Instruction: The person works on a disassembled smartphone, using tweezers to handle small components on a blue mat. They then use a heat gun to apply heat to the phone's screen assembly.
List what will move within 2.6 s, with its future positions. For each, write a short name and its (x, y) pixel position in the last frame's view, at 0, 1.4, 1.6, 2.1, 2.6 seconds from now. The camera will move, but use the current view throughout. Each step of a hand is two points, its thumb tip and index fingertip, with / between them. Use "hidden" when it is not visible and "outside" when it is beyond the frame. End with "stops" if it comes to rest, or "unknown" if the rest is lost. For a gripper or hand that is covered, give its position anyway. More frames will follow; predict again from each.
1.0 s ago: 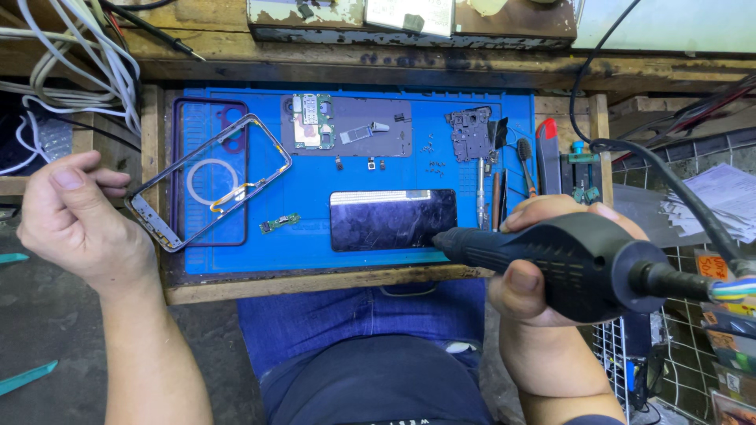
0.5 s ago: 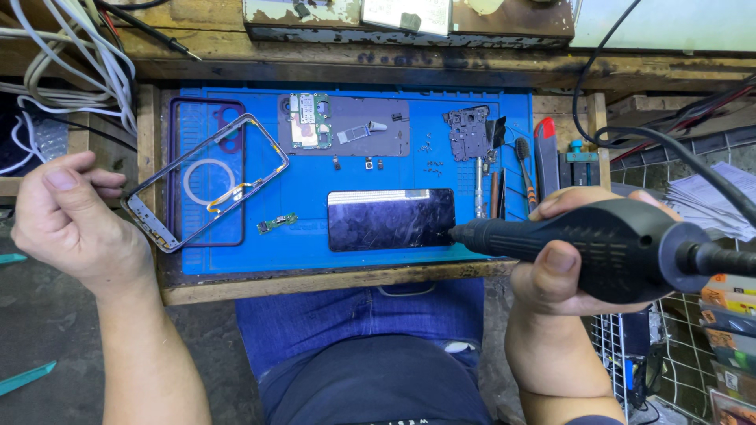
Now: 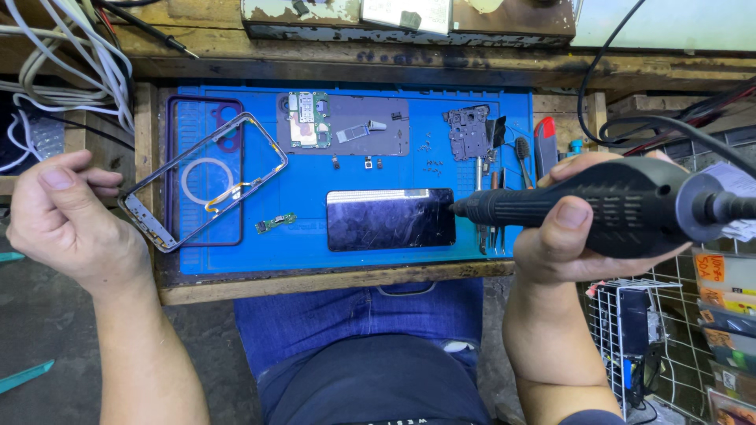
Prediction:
black heat gun: (597, 208) (513, 164) (493, 162) (434, 154) (399, 155)
left hand: (56, 180)/(95, 173) (53, 184)/(94, 175) (53, 184)/(92, 175) (46, 186)/(86, 174) (46, 192)/(87, 175)
right hand: (576, 202)/(712, 180) (475, 163)/(585, 114) (453, 163)/(561, 108) (388, 155)/(476, 97) (354, 162)/(440, 100)

